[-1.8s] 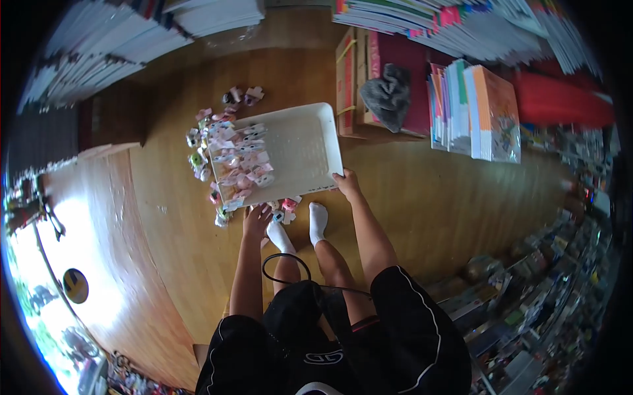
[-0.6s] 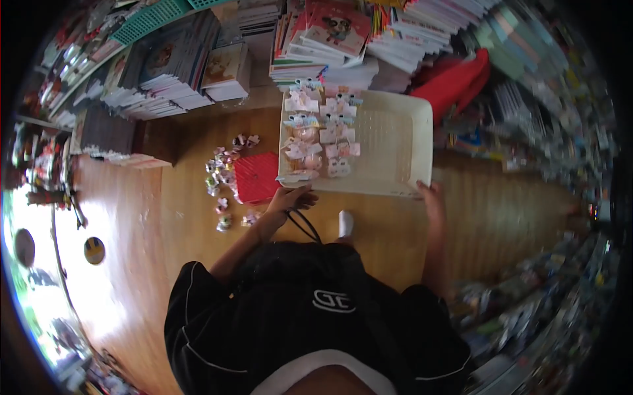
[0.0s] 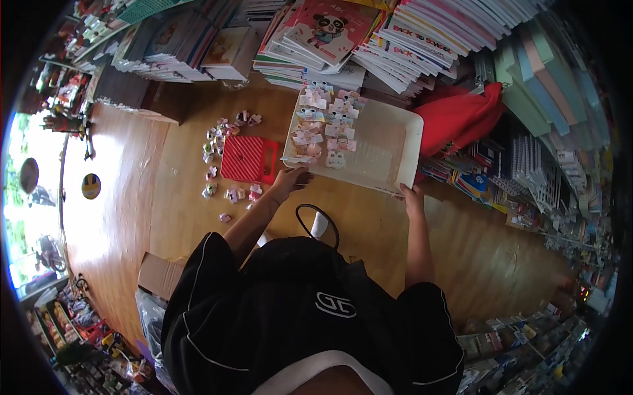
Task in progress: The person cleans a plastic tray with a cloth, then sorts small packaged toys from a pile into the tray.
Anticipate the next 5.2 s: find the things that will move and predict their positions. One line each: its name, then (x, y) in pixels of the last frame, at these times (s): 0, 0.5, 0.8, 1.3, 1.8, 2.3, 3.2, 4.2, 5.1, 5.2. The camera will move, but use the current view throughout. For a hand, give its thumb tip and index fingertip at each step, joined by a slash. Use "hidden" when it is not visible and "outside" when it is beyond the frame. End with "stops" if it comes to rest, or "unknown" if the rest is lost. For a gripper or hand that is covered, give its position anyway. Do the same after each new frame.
blue-grey packaged toy: (241, 203) (241, 203) (241, 203) (241, 203) (245, 208) (251, 204) (249, 207) (292, 217) (372, 117) (368, 116)
pink packaged toy: (255, 193) (255, 193) (255, 193) (255, 193) (255, 193) (255, 196) (236, 217) hidden hidden hidden
cream toy with purple card: (234, 195) (234, 195) (234, 195) (234, 195) (234, 195) (238, 204) (234, 223) (270, 241) (311, 166) (310, 160)
left hand: (305, 167)/(309, 172) (307, 168)/(309, 173) (296, 196)/(301, 199) (220, 243)/(221, 243) (236, 197)/(224, 188) (237, 203)/(237, 205) (232, 223)/(234, 223) (268, 234)/(284, 198) (302, 164)/(301, 160) (299, 157)/(300, 153)
right hand: (402, 183)/(401, 180) (404, 177)/(405, 174) (434, 192)/(425, 193) (281, 212)/(284, 208) (248, 210)/(241, 194) (254, 204)/(250, 201) (254, 205)/(248, 202) (299, 225)/(300, 210) (376, 115)/(382, 115) (371, 113)/(378, 113)

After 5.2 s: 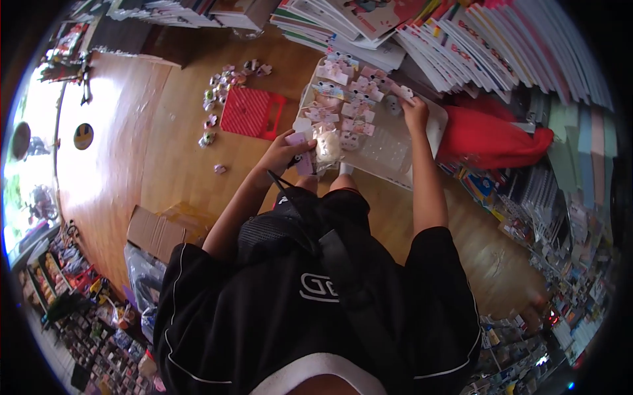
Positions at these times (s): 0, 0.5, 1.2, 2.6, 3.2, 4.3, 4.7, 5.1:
blue-grey packaged toy: (396, 101) (404, 91) stops
pink packaged toy: hidden (359, 107) (395, 126) (388, 108) (383, 108) (405, 107) stops
yellow packaged toy: hidden hidden hidden hidden hidden (423, 131) (430, 125) (398, 140)
cream toy with purple card: (323, 146) (427, 81) (476, 126) (462, 109) (398, 109) (524, 179) (494, 172) (476, 155)
left hand: (312, 142)/(313, 134) (325, 119)/(337, 109) (354, 120)/(362, 118) (331, 111)/(337, 108) (301, 114)/(308, 108) (378, 122)/(375, 115) (378, 133)/(370, 126) (371, 144)/(364, 130)
right hand: (399, 99)/(406, 100) (418, 98)/(432, 97) (407, 134)/(409, 120) (395, 107)/(414, 104) (393, 102)/(408, 102) (409, 136)/(407, 120) (428, 135)/(437, 115) (395, 138)/(396, 127)

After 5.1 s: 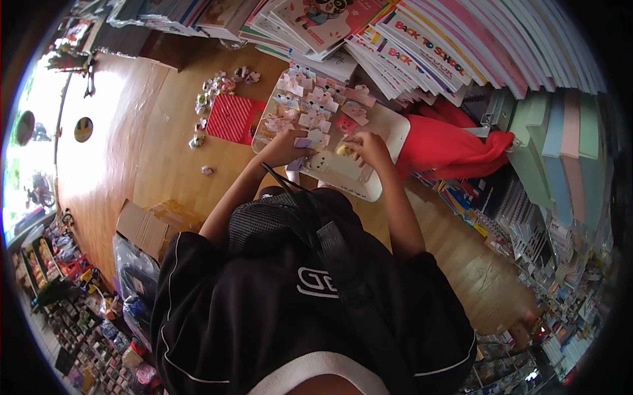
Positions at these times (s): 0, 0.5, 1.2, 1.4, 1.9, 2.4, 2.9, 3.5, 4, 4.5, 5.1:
yellow packaged toy: (346, 149) (346, 140) (364, 123) (366, 122) (361, 118) (357, 117) hidden hidden hidden hidden hidden
cream toy with purple card: (318, 160) (313, 160) (354, 148) (358, 145) (357, 137) (357, 132) (363, 152) (348, 145) (345, 144) (345, 144) (346, 129)
left hand: (313, 153)/(310, 140) (318, 156)/(317, 144) (356, 135)/(364, 133) (354, 138)/(361, 134) (349, 137)/(355, 127) (347, 126)/(348, 111) (350, 141)/(354, 125) (323, 122)/(320, 108) (322, 137)/(320, 125) (347, 174)/(350, 160) (340, 150)/(347, 138)
right hand: (346, 147)/(350, 137) (364, 120)/(372, 115) (370, 119)/(373, 118) (371, 116)/(374, 115) (365, 118)/(368, 116) (376, 114)/(379, 109) (361, 150)/(362, 142) (349, 152)/(353, 151) (367, 129)/(373, 130) (368, 110)/(369, 108) (368, 109)/(368, 107)

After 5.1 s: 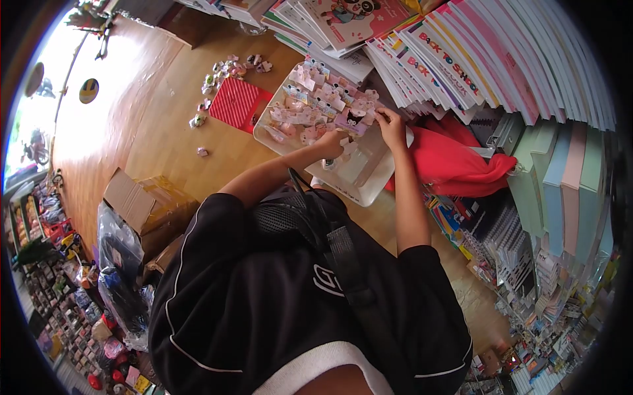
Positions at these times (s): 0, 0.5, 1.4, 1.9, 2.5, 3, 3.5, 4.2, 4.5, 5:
cream toy with pale pink card: hidden hidden hidden (346, 149) (344, 151) (352, 165) (346, 149) (347, 150) (349, 147) (342, 141)
left hand: (341, 151)/(350, 139) (343, 148)/(351, 137) (340, 148)/(351, 140) (342, 145)/(351, 134) (347, 142)/(352, 134) (352, 146)/(358, 147) (312, 132)/(309, 125) (304, 125)/(303, 124) (304, 129)/(305, 127) (300, 134)/(303, 121)
right hand: (375, 114)/(376, 112) (376, 115)/(378, 111) (370, 121)/(371, 115) (368, 109)/(370, 109) (367, 140)/(368, 135) (367, 152)/(372, 149) (355, 141)/(362, 141) (356, 139)/(359, 130) (359, 157)/(368, 148) (337, 153)/(350, 152)

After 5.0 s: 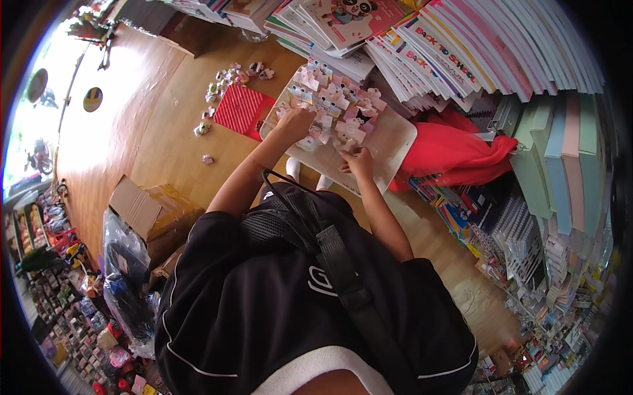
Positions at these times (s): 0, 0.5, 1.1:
left hand: (306, 132)/(309, 119) (308, 128)/(311, 114) (251, 124)/(248, 123)
right hand: (343, 152)/(355, 150) (336, 156)/(340, 164) (277, 121)/(277, 130)

